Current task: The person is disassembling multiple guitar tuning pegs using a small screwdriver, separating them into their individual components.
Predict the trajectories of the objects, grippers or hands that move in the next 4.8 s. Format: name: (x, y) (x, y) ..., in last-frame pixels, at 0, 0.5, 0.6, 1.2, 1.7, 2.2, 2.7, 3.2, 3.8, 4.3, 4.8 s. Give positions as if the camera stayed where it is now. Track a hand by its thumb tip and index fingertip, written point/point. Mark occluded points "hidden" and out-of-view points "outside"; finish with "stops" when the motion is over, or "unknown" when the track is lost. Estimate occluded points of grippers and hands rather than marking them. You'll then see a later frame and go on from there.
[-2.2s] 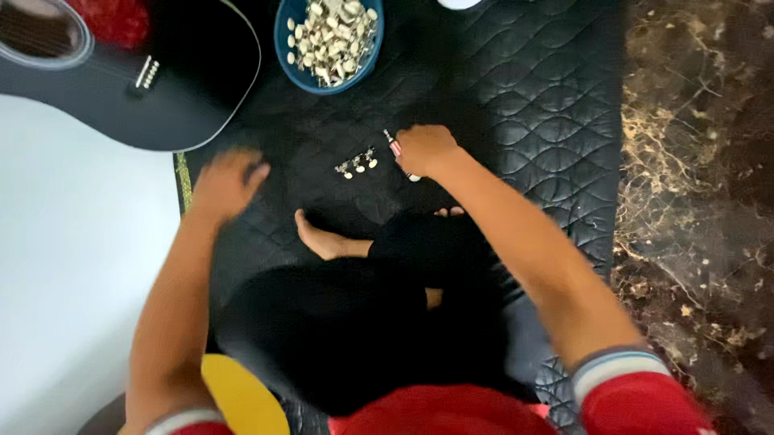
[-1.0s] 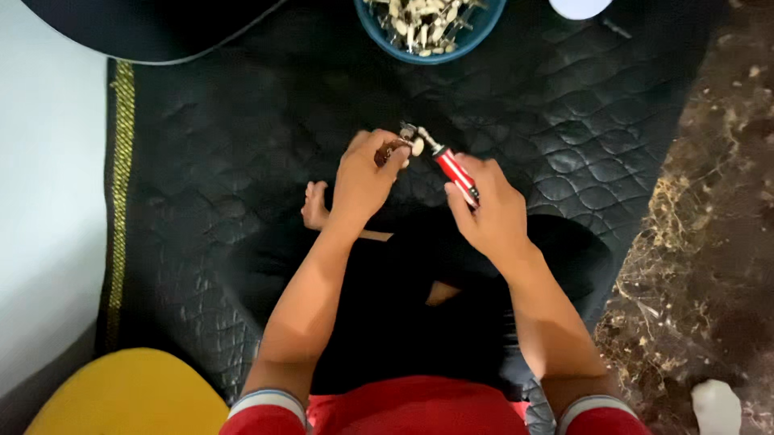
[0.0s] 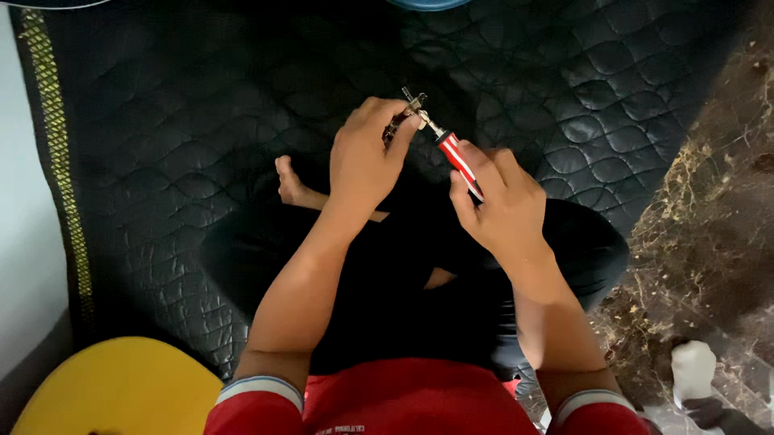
stars-and-stripes screwdriver: (456, 156) (450, 160) (450, 160) (448, 163) (447, 162) (451, 164) (442, 172) (454, 170) (449, 166) (451, 169) (443, 168)
metal guitar tuner plate with cream knobs: (399, 121) (406, 117) (405, 119) (407, 122) (405, 120) (404, 119) (392, 136) (399, 132) (395, 129) (396, 128) (390, 124)
thin metal string post: (408, 94) (404, 96) (404, 97) (404, 99) (403, 99) (399, 100) (389, 110) (396, 108) (392, 102) (392, 102) (385, 99)
left hand: (416, 118)/(411, 112) (414, 122)/(408, 119) (414, 124)/(407, 122) (410, 123)/(407, 123) (409, 125)/(406, 123) (409, 121)/(403, 120) (398, 135)/(395, 136) (400, 131)/(399, 130) (398, 131)/(397, 128) (398, 131)/(395, 129) (393, 127)/(391, 123)
right hand: (456, 174)/(457, 144) (447, 178)/(453, 153) (449, 176)/(454, 151) (444, 179)/(455, 157) (442, 178)/(456, 158) (455, 175)/(453, 149) (444, 190)/(444, 156) (444, 196)/(448, 157) (446, 190)/(454, 153) (449, 188)/(461, 149) (436, 197)/(448, 158)

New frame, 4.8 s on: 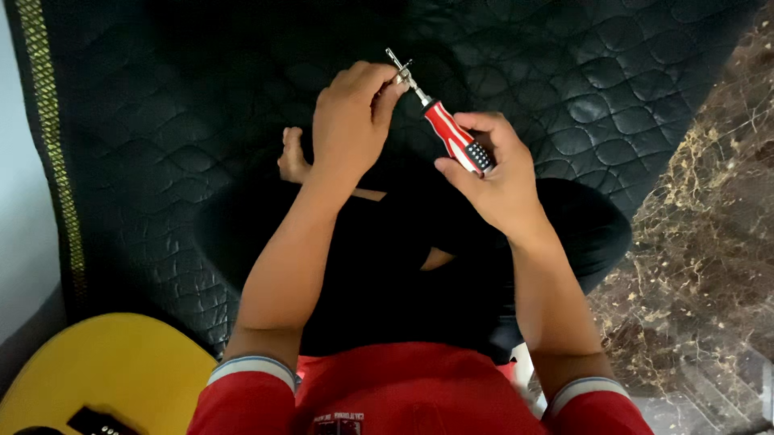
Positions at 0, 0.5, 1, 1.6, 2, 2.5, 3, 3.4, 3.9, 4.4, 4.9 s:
right hand: (442, 163)/(456, 121) (439, 157)/(456, 119) (451, 146)/(459, 110) (472, 138)/(463, 111) (455, 148)/(469, 113) (451, 151)/(469, 113) (449, 153)/(470, 112) (450, 151)/(466, 112) (454, 149)/(467, 111) (452, 149)/(477, 105) (478, 130)/(464, 103)

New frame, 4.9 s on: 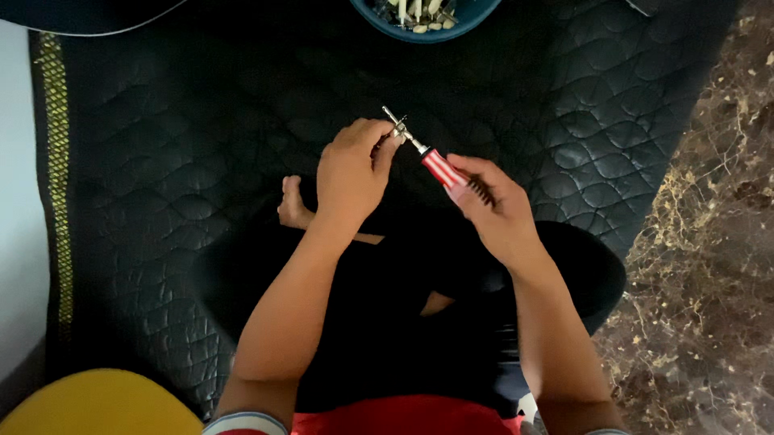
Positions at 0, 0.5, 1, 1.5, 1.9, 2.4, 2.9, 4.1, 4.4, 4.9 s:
stars-and-stripes screwdriver: (450, 175) (448, 172) (451, 174) (452, 170) (457, 164) (458, 164) (457, 164) (466, 155) (460, 154) (439, 146)
right hand: (466, 182)/(451, 158) (475, 174)/(455, 161) (471, 176)/(456, 159) (477, 173)/(463, 155) (455, 192)/(474, 154) (455, 191)/(468, 154) (452, 194)/(461, 159) (465, 178)/(489, 155) (460, 173)/(483, 149) (441, 159)/(456, 139)

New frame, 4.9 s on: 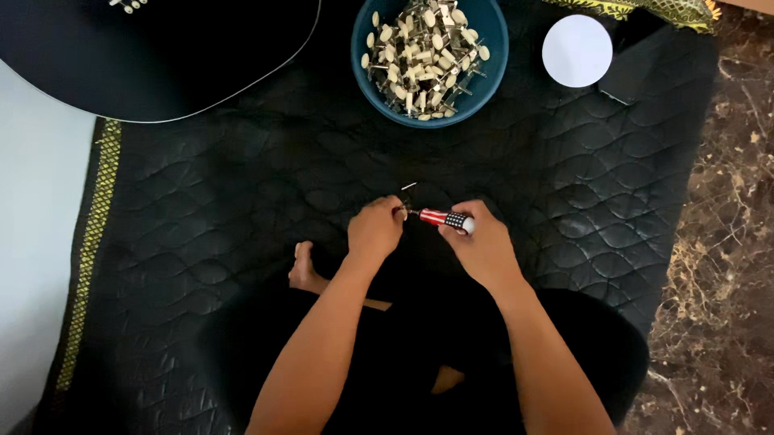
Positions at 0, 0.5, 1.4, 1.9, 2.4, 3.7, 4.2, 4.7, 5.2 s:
stars-and-stripes screwdriver: (440, 219) (449, 214) (466, 253) (433, 239) (439, 239) (462, 189) stops
metal guitar tuner plate with cream knobs: (398, 211) (394, 211) (378, 258) (385, 249) (381, 249) (301, 166) (302, 163) (302, 161) (311, 165)
left hand: (400, 213)/(400, 211) (394, 213)/(393, 211) (381, 256)/(391, 241) (389, 248)/(398, 241) (386, 243)/(395, 240) (300, 167)/(308, 163) (301, 167)/(308, 163) (299, 165)/(308, 161) (306, 167)/(316, 161)
right hand: (443, 230)/(457, 213) (449, 226)/(463, 211) (455, 276)/(460, 239) (409, 250)/(427, 236) (414, 249)/(431, 234) (427, 205)/(441, 185) (411, 210)/(413, 206) (414, 191)/(414, 189) (392, 174)/(399, 174)

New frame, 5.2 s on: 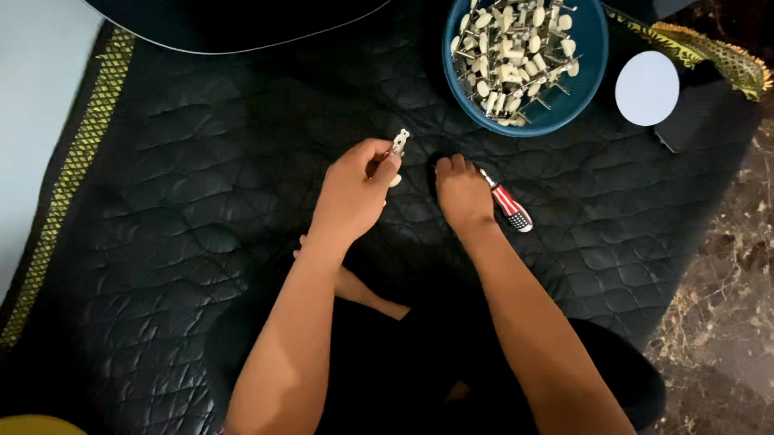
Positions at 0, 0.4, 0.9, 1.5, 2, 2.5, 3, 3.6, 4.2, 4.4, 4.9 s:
stars-and-stripes screwdriver: (507, 202) (500, 200) (468, 263) (465, 260) (462, 259) (468, 263) (472, 268) (474, 261) (476, 259) (482, 259) (473, 261)
metal guitar tuner plate with cream knobs: (394, 155) (414, 166) (433, 192) (434, 207) (434, 208) (432, 213) (430, 220) (432, 216) (433, 218) (431, 216) (425, 220)
left hand: (393, 157)/(397, 151) (404, 186)/(417, 152) (421, 203)/(434, 184) (423, 212)/(435, 195) (421, 216)/(437, 200) (418, 218)/(434, 204) (417, 224)/(427, 211) (420, 224)/(430, 212) (420, 224)/(431, 212) (418, 224)/(430, 210) (421, 233)/(423, 216)
right hand: (440, 173)/(448, 175) (505, 227)/(518, 208) (468, 287)/(470, 260) (461, 277)/(463, 256) (460, 277)/(463, 257) (464, 283)/(469, 262) (468, 293)/(475, 253) (465, 287)/(482, 252) (499, 263)/(487, 249) (478, 277)/(497, 250) (467, 285)/(483, 251)

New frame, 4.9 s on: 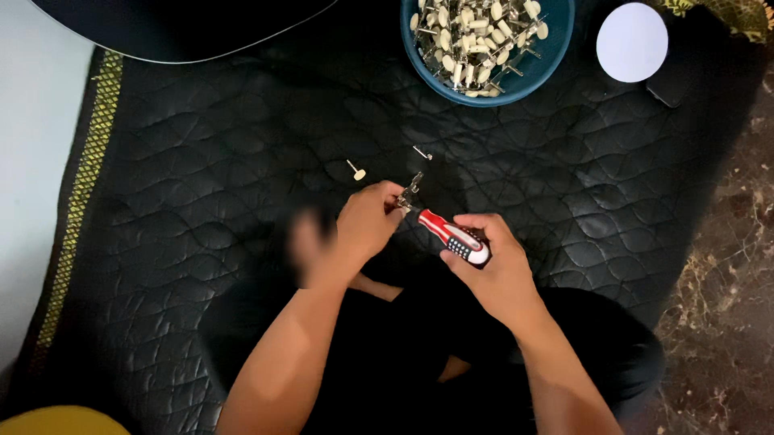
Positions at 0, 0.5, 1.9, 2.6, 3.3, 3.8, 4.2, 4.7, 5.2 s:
stars-and-stripes screwdriver: (446, 232) (445, 227) (430, 236) (434, 236) (514, 230) (551, 314) (486, 319) (445, 300) (443, 300)
metal guitar tuner plate with cream knobs: (404, 198) (402, 198) (397, 204) (396, 207) (369, 213) (404, 282) (396, 259) (391, 245) (395, 245)
left hand: (400, 212)/(402, 196) (398, 208)/(400, 195) (396, 216)/(398, 203) (397, 222)/(398, 210) (369, 228)/(362, 211) (407, 304)/(393, 280) (401, 277)/(396, 254) (395, 257)/(392, 237) (395, 258)/(394, 235)
right hand: (443, 257)/(458, 222) (447, 250)/(458, 218) (436, 236)/(441, 222) (431, 248)/(430, 227) (517, 230)/(499, 220) (548, 359)/(572, 282) (486, 348)/(487, 306) (444, 319)/(443, 289) (441, 318)/(439, 288)

